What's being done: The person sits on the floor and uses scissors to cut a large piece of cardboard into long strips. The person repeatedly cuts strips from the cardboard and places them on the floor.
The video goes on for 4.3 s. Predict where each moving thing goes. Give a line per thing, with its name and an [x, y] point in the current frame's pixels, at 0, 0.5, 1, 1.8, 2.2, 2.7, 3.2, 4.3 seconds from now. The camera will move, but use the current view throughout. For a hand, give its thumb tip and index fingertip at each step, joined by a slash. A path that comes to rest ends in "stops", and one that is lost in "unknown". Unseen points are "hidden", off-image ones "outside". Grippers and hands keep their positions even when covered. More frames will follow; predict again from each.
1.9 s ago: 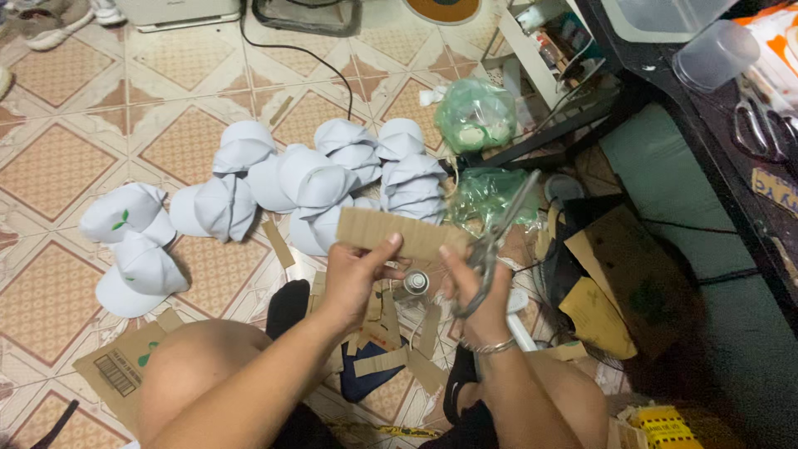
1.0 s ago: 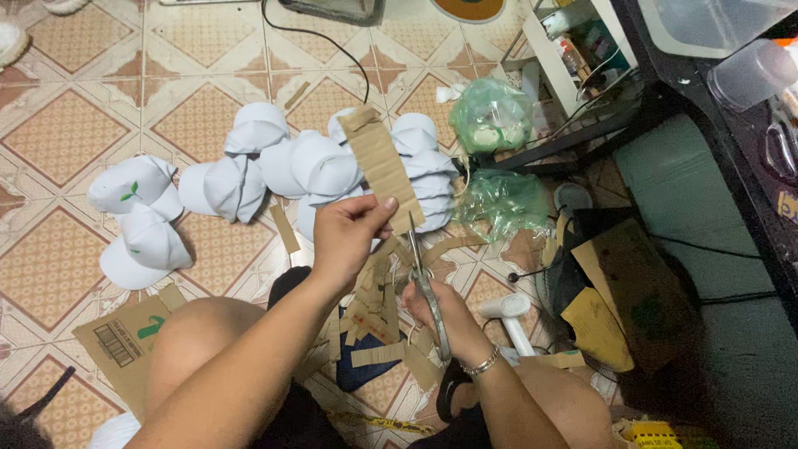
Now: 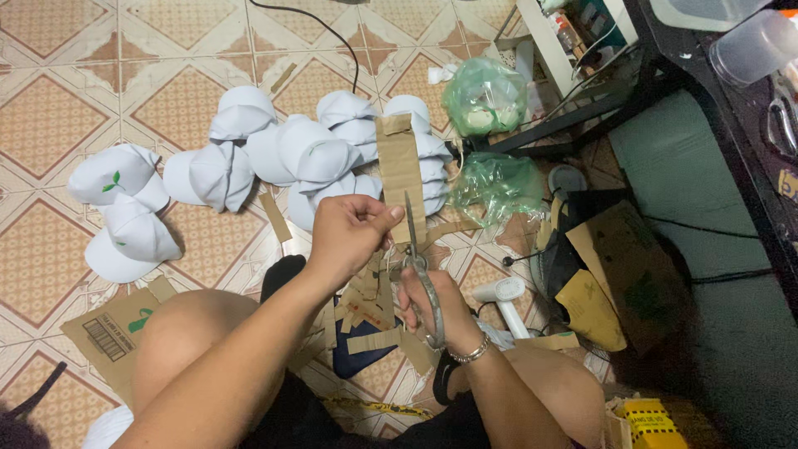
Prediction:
large metal scissors: [418, 264] [421, 262] [424, 262] [414, 269] [424, 261] [440, 248] [487, 245] [499, 256]
small cardboard piece: [400, 178] [403, 192] [415, 206] [407, 234] [411, 246] [402, 258] [386, 251] [342, 245]
left hand: [400, 209]/[394, 220] [393, 198]/[380, 218] [405, 217]/[394, 232] [398, 202]/[395, 218] [412, 212]/[423, 227] [398, 218]/[399, 232] [389, 241]/[375, 211] [326, 264]/[321, 252]
right hand: [407, 268]/[406, 309] [409, 266]/[405, 306] [411, 263]/[407, 301] [407, 268]/[399, 303] [425, 259]/[398, 292] [433, 244]/[414, 281] [459, 254]/[504, 279] [493, 279]/[519, 289]

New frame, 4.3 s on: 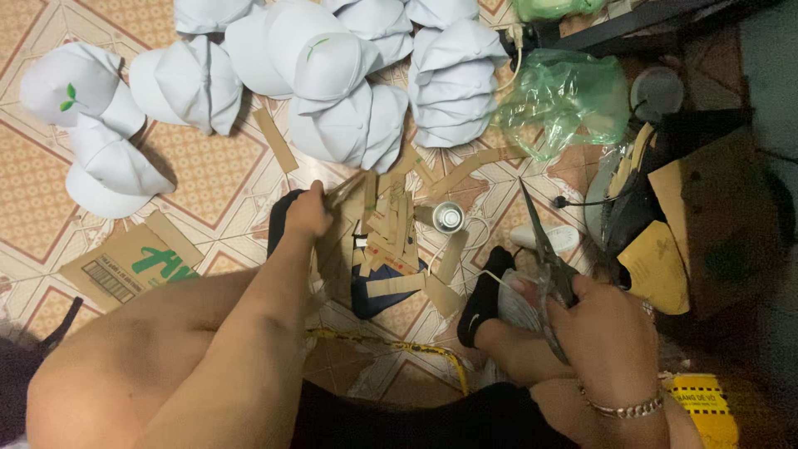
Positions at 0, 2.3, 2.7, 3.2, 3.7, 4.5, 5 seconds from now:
large metal scissors: [551, 264] hidden [550, 280] [551, 258] [589, 286] outside [708, 343]
large cardboard sheet: [135, 268] [135, 268] [135, 268] [160, 373] [64, 315] [92, 290] [142, 225]
right hand: [539, 300]/[572, 315] [461, 369]/[477, 352] [552, 312]/[583, 299] [535, 259]/[553, 261] [543, 321]/[538, 312] outside [672, 357]/[636, 341]

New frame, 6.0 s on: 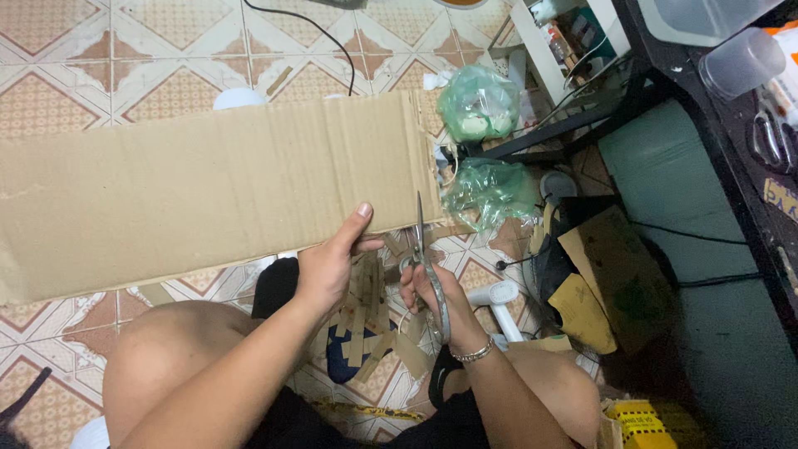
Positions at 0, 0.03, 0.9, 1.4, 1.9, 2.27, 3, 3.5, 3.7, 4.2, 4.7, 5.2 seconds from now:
large metal scissors: [425, 262] [425, 260] [426, 255] [433, 253] [427, 253] [422, 257] [429, 246] [432, 240] [434, 238] [436, 230] [425, 226] [430, 230]
large cardboard sheet: [214, 197] [215, 198] [214, 200] [228, 197] [233, 205] [230, 183] [241, 205] [241, 205] [242, 211] [242, 221] [234, 234] [202, 195]
left hand: [362, 209]/[370, 217] [362, 210]/[370, 217] [368, 217]/[374, 227] [379, 231]/[382, 242] [376, 232]/[379, 238] [366, 228]/[362, 231] [379, 249]/[380, 257] [379, 252]/[380, 260] [385, 256]/[387, 263] [386, 264]/[387, 272] [381, 263]/[384, 268] [367, 236]/[366, 239]
right hand: [419, 265]/[404, 286] [419, 265]/[405, 286] [422, 258]/[410, 291] [429, 252]/[415, 287] [428, 249]/[411, 283] [438, 238]/[412, 290] [437, 241]/[404, 276] [436, 241]/[407, 278] [441, 234]/[408, 272] [443, 225]/[414, 259] [419, 223]/[406, 259] [404, 238]/[410, 254]

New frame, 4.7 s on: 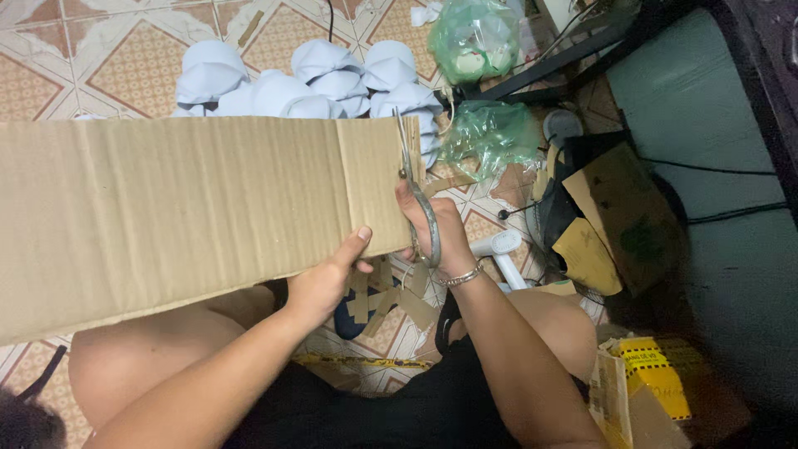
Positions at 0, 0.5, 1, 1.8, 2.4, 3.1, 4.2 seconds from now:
large metal scissors: [410, 187] [417, 191] [412, 216] [390, 223] [398, 221] [410, 202] [389, 222]
large cardboard sheet: [197, 212] [157, 170] [132, 177] [152, 170] [172, 167] [182, 160] [172, 165]
left hand: [365, 231]/[371, 236] [347, 203]/[349, 206] [299, 170]/[302, 176] [320, 175]/[331, 185] [338, 187]/[344, 194] [329, 192]/[341, 201] [301, 171]/[313, 177]
right hand: [403, 184]/[393, 225] [389, 202]/[397, 219] [407, 210]/[396, 239] [378, 233]/[382, 267] [390, 224]/[389, 262] [396, 207]/[398, 243] [378, 232]/[381, 267]

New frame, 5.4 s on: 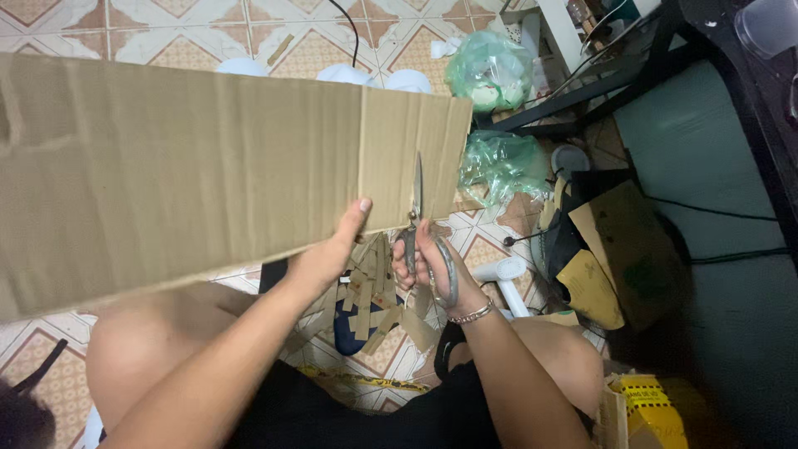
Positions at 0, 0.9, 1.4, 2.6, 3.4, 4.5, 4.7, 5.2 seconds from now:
large metal scissors: [419, 227] [414, 227] [384, 260] [407, 237] [409, 233] [429, 215] [410, 236] [404, 240]
large cardboard sheet: [243, 172] [241, 158] [202, 170] [240, 171] [249, 172] [292, 152] [239, 146] [284, 154]
left hand: [364, 201]/[357, 201] [350, 193]/[349, 198] [325, 173]/[328, 178] [367, 196]/[372, 222] [374, 208]/[378, 225] [333, 196]/[338, 194] [302, 170]/[306, 170] [336, 181]/[348, 188]
right hand: [428, 218]/[399, 256] [407, 232]/[398, 268] [376, 264]/[371, 291] [406, 234]/[390, 272] [407, 236]/[391, 271] [426, 220]/[415, 257] [414, 238]/[399, 270] [396, 243]/[384, 271]

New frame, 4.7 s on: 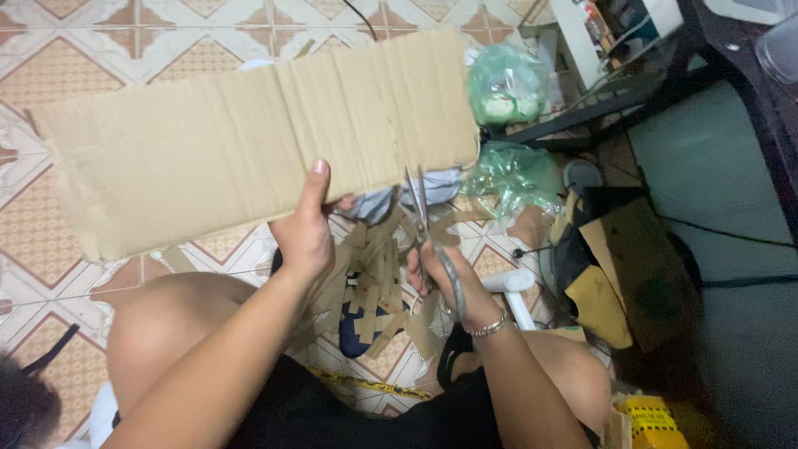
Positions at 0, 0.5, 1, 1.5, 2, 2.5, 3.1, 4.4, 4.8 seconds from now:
large cardboard sheet: [268, 143] [309, 154] [309, 159] [313, 161] [320, 157] [316, 164] [296, 139] [345, 155] [355, 160]
left hand: [326, 170]/[329, 170] [358, 182]/[368, 189] [370, 191]/[379, 199] [379, 195]/[388, 202] [389, 204]/[394, 217] [381, 205]/[385, 211] [324, 168]/[333, 173] [382, 203]/[381, 205] [388, 207]/[389, 213]
right hand: [430, 242]/[414, 272] [413, 245]/[399, 273] [428, 237]/[411, 278] [434, 234]/[411, 273] [454, 224]/[416, 267] [421, 237]/[415, 275] [433, 247]/[410, 282] [433, 241]/[418, 281] [439, 237]/[421, 276]

